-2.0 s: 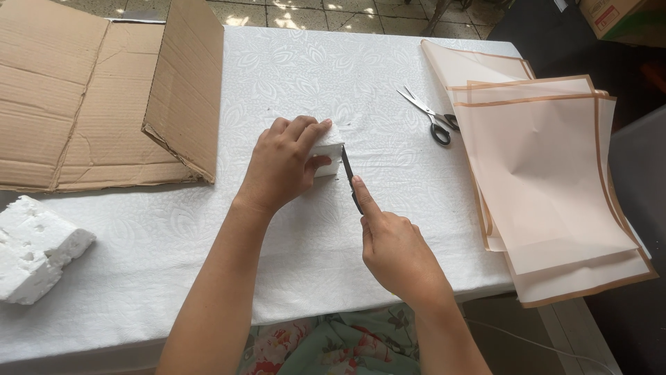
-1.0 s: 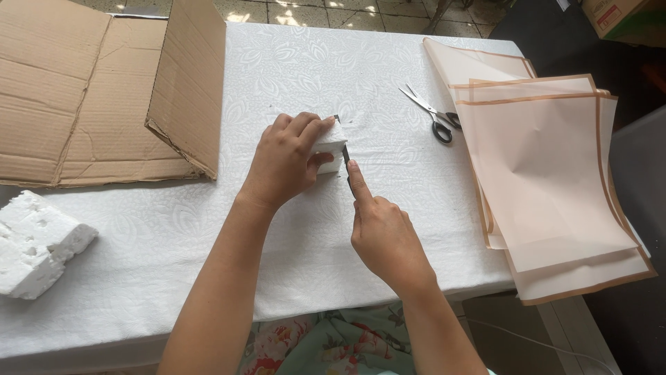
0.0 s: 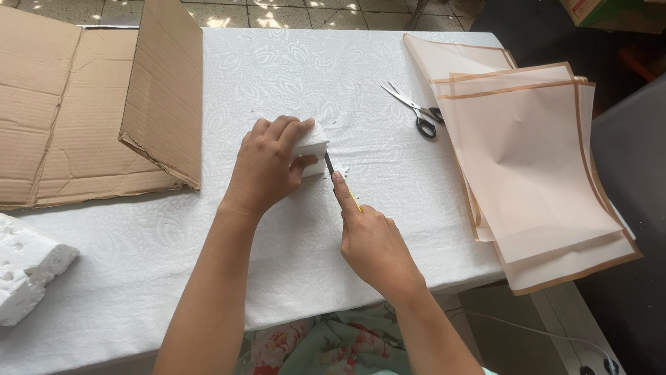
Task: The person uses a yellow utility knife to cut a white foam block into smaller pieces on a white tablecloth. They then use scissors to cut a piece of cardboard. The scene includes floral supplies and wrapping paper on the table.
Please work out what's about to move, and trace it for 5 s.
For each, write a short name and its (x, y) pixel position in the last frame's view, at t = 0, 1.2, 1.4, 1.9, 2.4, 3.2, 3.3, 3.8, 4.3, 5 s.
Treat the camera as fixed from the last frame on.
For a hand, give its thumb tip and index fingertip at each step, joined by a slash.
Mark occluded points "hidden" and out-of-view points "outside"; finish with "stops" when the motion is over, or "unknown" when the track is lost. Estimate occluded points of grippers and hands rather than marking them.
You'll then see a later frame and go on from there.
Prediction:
small white foam block: (311, 148) (306, 146) (293, 144) (275, 142) (194, 89) (156, 77) (154, 79) (139, 77) (155, 78) (179, 89)
yellow utility knife: (349, 195) (355, 210) (361, 202) (397, 159) (394, 160) (394, 160) (394, 160) (394, 160) (394, 160) (395, 125)
white foam scraps: (341, 173) (341, 173) (341, 173) (341, 173) (331, 172) (313, 171) (311, 162) (297, 186) (313, 105) hidden
left hand: (310, 157)/(310, 127) (310, 155)/(307, 121) (299, 150)/(293, 115) (277, 160)/(273, 119) (236, 110)/(194, 82) (210, 97)/(159, 83) (209, 97)/(158, 83) (206, 98)/(155, 84) (210, 98)/(164, 84) (222, 103)/(180, 86)
right hand: (349, 215)/(335, 174) (372, 251)/(343, 198) (371, 232)/(362, 182) (378, 176)/(388, 150) (351, 185)/(343, 172) (311, 168)/(287, 169) (317, 167)/(299, 171) (296, 168)/(273, 176) (324, 88)/(314, 85) (380, 127)/(382, 103)

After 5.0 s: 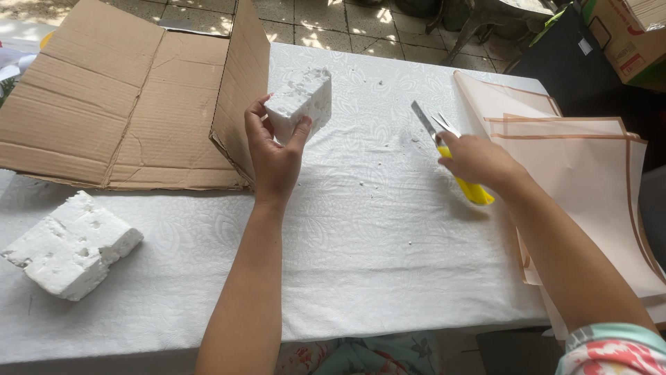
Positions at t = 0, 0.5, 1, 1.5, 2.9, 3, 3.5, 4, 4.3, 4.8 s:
small white foam block: (301, 104) (327, 117) (357, 157) (373, 194) (331, 114) (280, 119) (140, 133) stops
yellow utility knife: (450, 158) (384, 94) (403, 97) stops
printed brown cardboard sheet: (159, 107) (159, 107) (159, 107) (159, 107) (165, 32) (161, 34) (213, 43) (297, 42) (299, 36) (273, 45)
left hand: (309, 119)/(273, 99) (328, 140)/(303, 109) (353, 154)/(333, 128) (374, 160)/(337, 152) (107, 89)/(113, 83) (96, 94)/(95, 81) (153, 104)/(149, 84) (315, 121)/(306, 112) (282, 123)/(265, 118) (268, 123)/(230, 93)
right hand: (439, 159)/(441, 137) (381, 103)/(376, 86) (391, 167)/(395, 126) (471, 204)/(472, 175) (338, 156)/(358, 101) (294, 156)/(310, 98) (275, 111)/(256, 115) (382, 89)/(377, 87) (355, 100)/(363, 90) (431, 152)/(431, 143)

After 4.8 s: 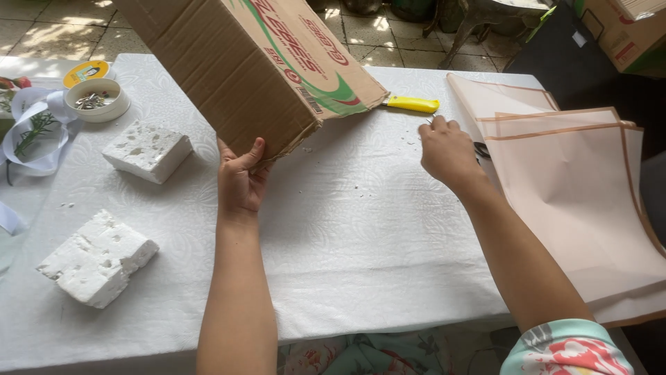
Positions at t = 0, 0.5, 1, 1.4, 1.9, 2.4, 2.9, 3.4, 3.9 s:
yellow utility knife: (402, 102) (399, 98) (417, 105) (571, 47) (500, 116) (440, 173) (391, 221) (544, 167) (459, 105)
printed brown cardboard sheet: (265, 63) (272, 67) (293, 76) (306, 76) (370, 62) (397, 121) (384, 157) (354, 155) (343, 165)
left hand: (262, 135)/(227, 111) (254, 150)/(225, 119) (258, 131)/(233, 105) (272, 145)/(266, 131) (286, 127)/(280, 97) (282, 141)/(288, 151) (281, 166)/(266, 162) (284, 184)/(232, 162) (266, 204)/(217, 173)
right hand: (422, 150)/(422, 142) (419, 115)/(410, 88) (422, 112)/(439, 108) outside unknown

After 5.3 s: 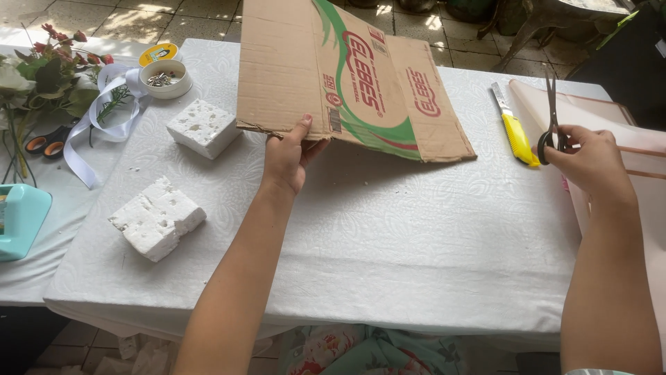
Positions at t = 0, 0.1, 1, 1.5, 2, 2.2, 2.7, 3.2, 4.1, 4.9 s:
black-handled scissors: (553, 123) (543, 120) (403, 181) (471, 165) (497, 82) (545, 81) (489, 122) (422, 157) (449, 190) (399, 203)
printed brown cardboard sheet: (354, 83) (361, 70) (394, 69) (386, 60) (416, 52) (466, 63) (431, 75) (362, 75) (452, 74) (402, 91)
left hand: (311, 119)/(311, 117) (322, 118)/(320, 116) (364, 126)/(350, 109) (343, 121)/(337, 101) (346, 136)/(354, 106) (352, 126)/(362, 129) (365, 137)/(344, 125) (325, 116)/(307, 90) (308, 106)/(293, 73) (305, 116)/(294, 94)
right hand: (533, 148)/(542, 135) (517, 143)/(515, 125) (387, 204)/(370, 196) (427, 210)/(439, 172) (450, 101)/(480, 91) (489, 83)/(522, 79) (445, 126)/(468, 121) (407, 184)/(401, 173) (432, 233)/(414, 208) (388, 203)/(382, 228)

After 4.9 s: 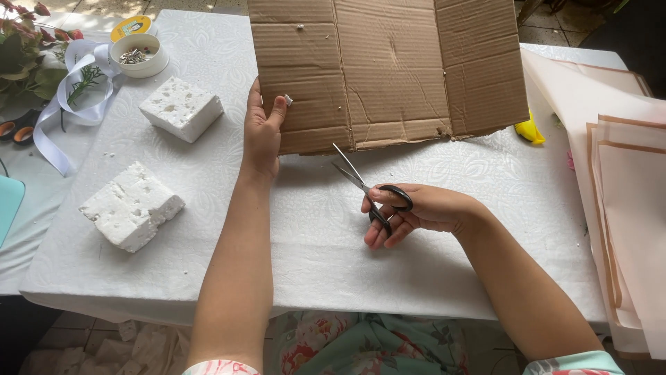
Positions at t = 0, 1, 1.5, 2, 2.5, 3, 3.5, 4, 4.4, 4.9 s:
black-handled scissors: (368, 192) (366, 167) (366, 163) (364, 162) (362, 161) (364, 158) (362, 159) (364, 156) stops
printed brown cardboard sheet: (387, 63) (381, 66) (378, 64) (378, 65) (376, 64) (376, 59) (372, 57) (375, 58) (384, 64) (383, 61)
right hand: (369, 188)/(365, 214) (360, 172)/(354, 182) (362, 168)/(354, 179) (361, 165)/(353, 178) (358, 165)/(351, 177) (359, 160)/(351, 175) (356, 168)/(350, 177) (356, 162)/(353, 172) (360, 153)/(358, 176) (358, 161)/(351, 172)

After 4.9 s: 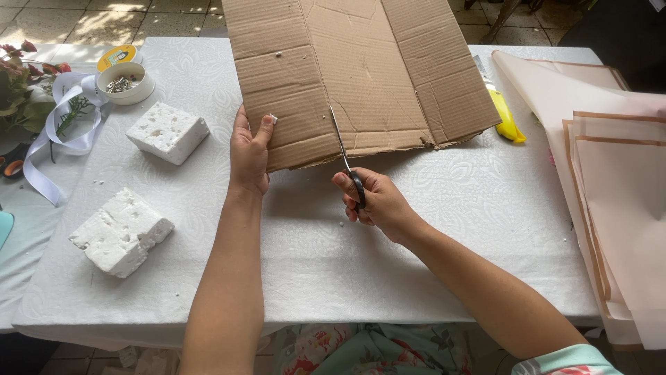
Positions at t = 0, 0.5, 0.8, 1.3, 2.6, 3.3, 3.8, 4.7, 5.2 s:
black-handled scissors: (348, 167) (354, 156) (354, 158) (348, 174) (351, 166) (361, 186) (365, 189) (351, 182) (363, 178)
printed brown cardboard sheet: (359, 75) (375, 77) (373, 75) (357, 81) (336, 82) (338, 121) (347, 129) (312, 99) (331, 104)
left hand: (268, 112)/(252, 94) (279, 115)/(265, 95) (278, 116)/(263, 95) (262, 106)/(261, 103) (250, 99)/(241, 90) (263, 124)/(234, 122) (265, 132)/(228, 129) (229, 105)/(188, 93) (251, 111)/(211, 97)
right hand: (339, 174)/(335, 185) (351, 157)/(344, 177) (345, 162)/(344, 181) (336, 185)/(348, 200) (366, 176)/(349, 174) (361, 192)/(362, 186) (369, 179)/(362, 194) (356, 195)/(351, 183) (369, 187)/(362, 178)

